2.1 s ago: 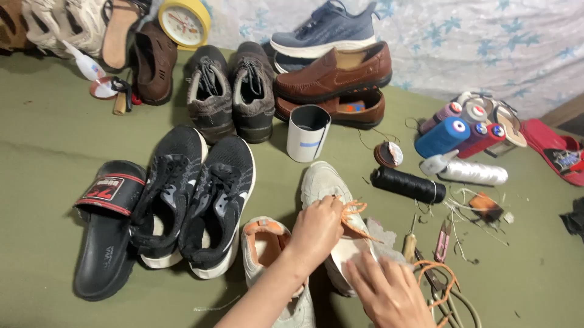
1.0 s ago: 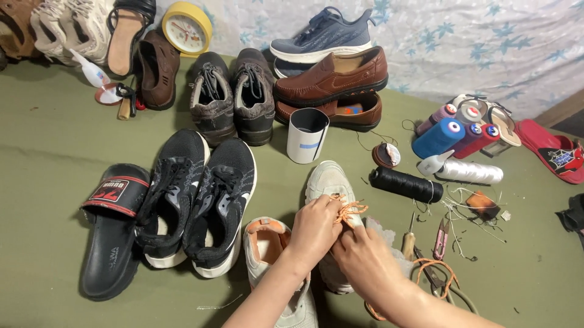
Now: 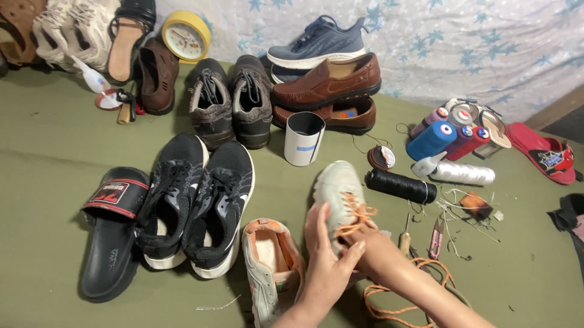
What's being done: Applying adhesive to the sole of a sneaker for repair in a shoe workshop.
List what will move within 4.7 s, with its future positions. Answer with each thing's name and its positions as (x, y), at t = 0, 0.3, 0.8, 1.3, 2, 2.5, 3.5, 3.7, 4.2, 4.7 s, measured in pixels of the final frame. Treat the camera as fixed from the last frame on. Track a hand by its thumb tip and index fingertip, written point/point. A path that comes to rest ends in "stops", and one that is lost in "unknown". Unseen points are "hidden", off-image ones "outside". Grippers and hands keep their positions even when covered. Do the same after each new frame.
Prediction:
pale green sneaker with orange laces: (350, 221) (366, 225) (364, 224) (363, 224) (362, 227) (356, 234) (368, 240) (359, 237) (364, 241) (360, 237)
left hand: (359, 247)/(327, 206) (360, 252)/(336, 226) (365, 270)/(336, 225) (365, 277)/(338, 224) (371, 285)/(336, 227) (338, 245)/(338, 232) (354, 274)/(344, 220) (342, 267)/(340, 229) (353, 274)/(352, 240) (347, 263)/(342, 224)
right hand: (345, 252)/(337, 233) (378, 255)/(370, 243) (369, 247)/(372, 254) (374, 255)/(371, 249) (374, 252)/(378, 253) (370, 285)/(367, 289) (383, 292)/(374, 286) (387, 282)/(383, 276) (377, 273)/(367, 277) (376, 272)/(367, 271)

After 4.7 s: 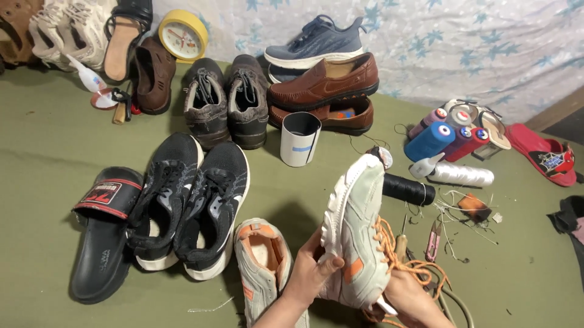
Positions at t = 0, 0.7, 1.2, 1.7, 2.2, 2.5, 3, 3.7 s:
pale green sneaker with orange laces: (358, 237) (357, 235) (370, 244) (360, 238) (353, 244) (350, 246) stops
left hand: (344, 264)/(339, 224) (346, 258)/(340, 225) (356, 272)/(347, 225) (347, 259)/(340, 222) (329, 233)/(340, 241) (324, 235)/(324, 229) (337, 265)/(323, 215) (334, 262)/(323, 217)
right hand: (374, 273)/(365, 272) (375, 269)/(367, 284) (376, 298)/(374, 311) (367, 275)/(359, 259) (367, 274)/(363, 269) (368, 285)/(348, 269) (354, 294)/(351, 291) (355, 292)/(356, 293)

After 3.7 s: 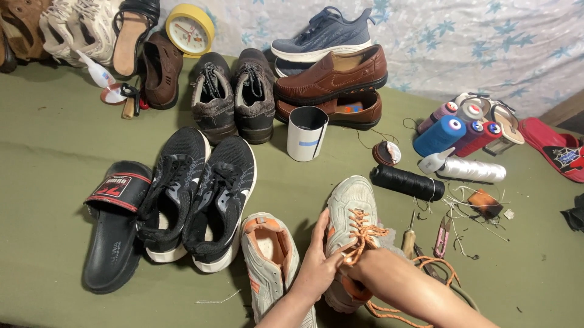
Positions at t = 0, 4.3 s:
left hand: (339, 256)/(328, 211) (327, 234)/(346, 231)
right hand: (360, 286)/(360, 286) (372, 302)/(360, 281)

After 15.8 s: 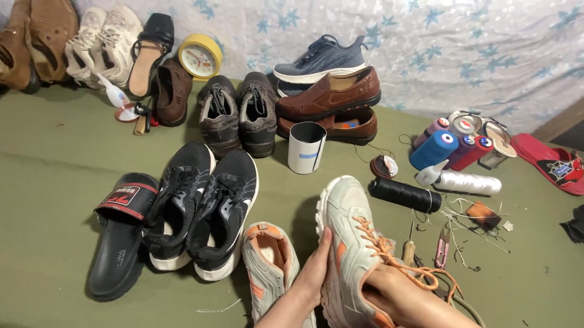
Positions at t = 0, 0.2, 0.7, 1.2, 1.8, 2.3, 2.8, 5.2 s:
pale green sneaker with orange laces: (353, 253) (340, 239) (349, 241) (350, 241) (351, 242) (350, 243) (349, 244) (360, 261)
left hand: (323, 228)/(343, 239) (314, 224)/(334, 226) (336, 237)/(323, 219) (355, 259)/(350, 250) (362, 260)/(362, 250) (350, 250)/(340, 228) (333, 235)/(320, 219) (343, 271)/(354, 241)

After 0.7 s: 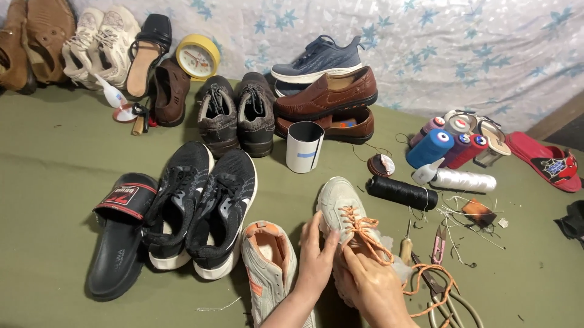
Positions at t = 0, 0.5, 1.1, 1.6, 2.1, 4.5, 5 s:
pale green sneaker with orange laces: (347, 237) (348, 236) (348, 237) (347, 239) (347, 239) (358, 256) (359, 260)
left hand: (334, 233)/(321, 216) (353, 254)/(347, 245) (359, 255)/(359, 245) (348, 245)/(338, 224) (330, 231)/(318, 216) (340, 265)/(352, 236) (341, 276)/(354, 237)
right hand: (346, 269)/(344, 245) (348, 270)/(345, 259) (348, 270)/(347, 262) (361, 265)/(358, 250) (352, 264)/(346, 249) unknown

